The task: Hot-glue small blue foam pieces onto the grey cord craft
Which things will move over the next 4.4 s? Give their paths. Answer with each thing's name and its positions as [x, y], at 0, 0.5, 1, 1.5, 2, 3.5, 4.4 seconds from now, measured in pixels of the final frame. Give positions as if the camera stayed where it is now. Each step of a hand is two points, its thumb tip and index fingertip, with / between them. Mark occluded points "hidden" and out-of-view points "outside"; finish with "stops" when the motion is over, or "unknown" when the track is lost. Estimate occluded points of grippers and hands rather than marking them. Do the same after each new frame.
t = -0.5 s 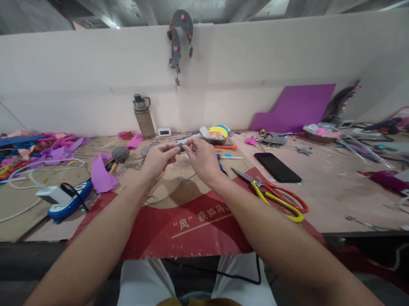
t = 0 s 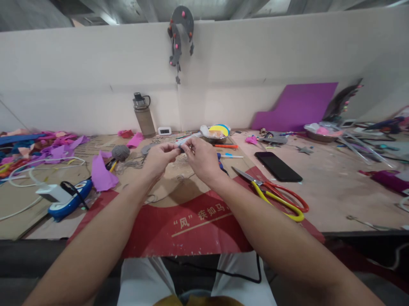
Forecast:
grey cord craft piece: [181, 147] [176, 146] [157, 136] [158, 133] [158, 135] [166, 140] [167, 140]
blue hot glue gun: [219, 157] [219, 157] [219, 157] [206, 156] hidden [191, 134] [192, 134]
left hand: [182, 150]/[181, 150] [177, 147]/[177, 148] [158, 136]/[157, 135] [159, 134]/[158, 135] [159, 136]/[159, 138] [168, 141]/[168, 144] [168, 141]/[167, 144]
right hand: [183, 144]/[185, 148] [178, 148]/[179, 153] [176, 174]/[177, 182] [210, 158]/[213, 159] unknown

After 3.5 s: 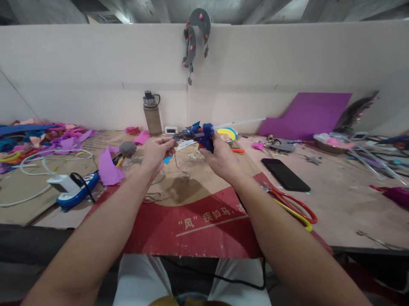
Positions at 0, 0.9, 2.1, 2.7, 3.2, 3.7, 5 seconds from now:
grey cord craft piece: [176, 139] [176, 138] [173, 138] [183, 140] [188, 143] [189, 144] [190, 147]
blue hot glue gun: [203, 134] [204, 134] [216, 133] [227, 161] stops
left hand: [177, 140]/[176, 143] [177, 140]/[176, 143] [174, 140]/[172, 142] [181, 142]/[180, 142] [189, 146]/[188, 145] [190, 146]/[188, 147] [190, 150]/[190, 151]
right hand: [202, 148]/[200, 134] [204, 148]/[202, 134] [210, 147]/[210, 142] [190, 149]/[198, 142] [193, 146]/[192, 145] stops

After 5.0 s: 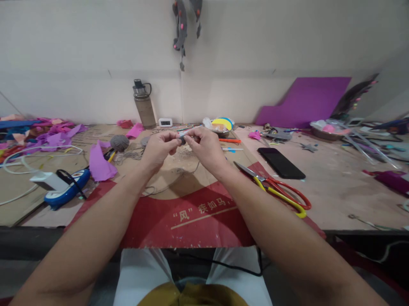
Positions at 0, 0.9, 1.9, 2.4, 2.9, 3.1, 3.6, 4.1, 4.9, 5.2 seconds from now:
grey cord craft piece: [182, 139] [183, 146] [182, 148] [182, 142] [182, 141] [183, 141] [184, 142] [181, 139] [161, 126] [162, 129]
blue hot glue gun: [222, 150] [222, 150] [222, 150] [222, 150] [222, 150] [222, 150] [222, 150] [222, 150] [210, 151] [210, 145]
left hand: [183, 141]/[182, 143] [181, 149]/[181, 151] [181, 152]/[180, 153] [181, 142]/[178, 143] [182, 141]/[179, 141] [184, 141]/[180, 142] [185, 141]/[183, 142] [179, 139]/[177, 140] [159, 127]/[158, 129] [160, 129]/[159, 130]
right hand: [186, 136]/[185, 138] [185, 145]/[183, 148] [185, 147]/[184, 149] [183, 144]/[186, 149] [185, 142]/[188, 148] [185, 140]/[189, 143] [187, 141]/[187, 143] [186, 140]/[187, 141] [214, 148]/[215, 149] [207, 150]/[206, 149]

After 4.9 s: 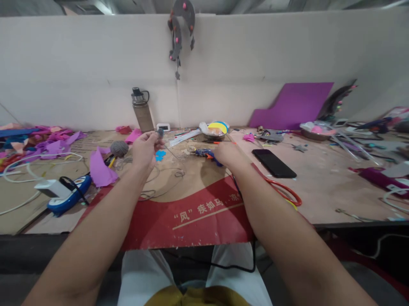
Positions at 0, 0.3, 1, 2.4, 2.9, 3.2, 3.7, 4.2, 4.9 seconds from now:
grey cord craft piece: [160, 133] [161, 135] [161, 137] [165, 139] [165, 138] [165, 139] [167, 139] [162, 136] [174, 141]
blue hot glue gun: [207, 154] [207, 149] [191, 122] [184, 138] [186, 138] [185, 139] [183, 141] [202, 140] [213, 153]
left hand: [159, 133]/[158, 135] [160, 135]/[158, 136] [160, 138]/[159, 138] [163, 139]/[162, 140] [163, 140]/[161, 140] [163, 140]/[160, 139] [166, 141]/[165, 143] [161, 137]/[160, 139] [172, 141]/[172, 140]
right hand: [211, 151]/[212, 152] [205, 153]/[204, 152] [187, 135]/[188, 127] [188, 152]/[185, 143] [189, 151]/[186, 140] unknown

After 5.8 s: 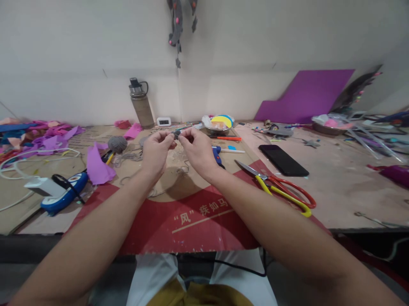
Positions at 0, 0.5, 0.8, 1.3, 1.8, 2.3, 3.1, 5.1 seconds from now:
grey cord craft piece: [177, 134] [178, 134] [179, 135] [184, 136] [182, 140] [183, 142] [182, 146] [170, 134]
red and yellow handled scissors: [275, 186] [275, 186] [275, 186] [275, 186] [275, 186] [275, 186] [275, 186] [229, 163]
left hand: [175, 135]/[174, 136] [176, 136]/[176, 137] [177, 136]/[177, 137] [182, 136]/[183, 138] [183, 140]/[180, 143] [181, 138]/[182, 143] [182, 141]/[181, 147] [171, 136]/[166, 138]
right hand: [180, 135]/[181, 139] [181, 135]/[182, 140] [181, 135]/[183, 139] [186, 137]/[189, 141] [183, 142]/[185, 145] [184, 141]/[189, 145] [183, 145]/[186, 149] [224, 173]/[213, 148]

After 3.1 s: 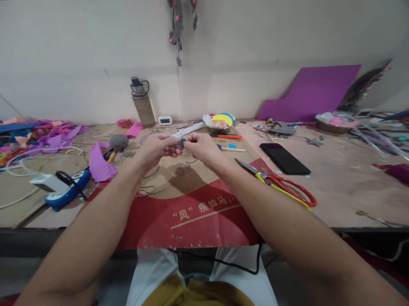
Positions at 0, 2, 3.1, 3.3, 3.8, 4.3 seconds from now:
grey cord craft piece: [181, 144] [170, 132] stops
red and yellow handled scissors: [275, 182] [225, 160] [198, 157] stops
left hand: [181, 139]/[181, 145] [171, 134]/[165, 136] [172, 133]/[169, 136] stops
right hand: [182, 143]/[185, 147] [223, 170]/[211, 146] [204, 166]/[198, 150] stops

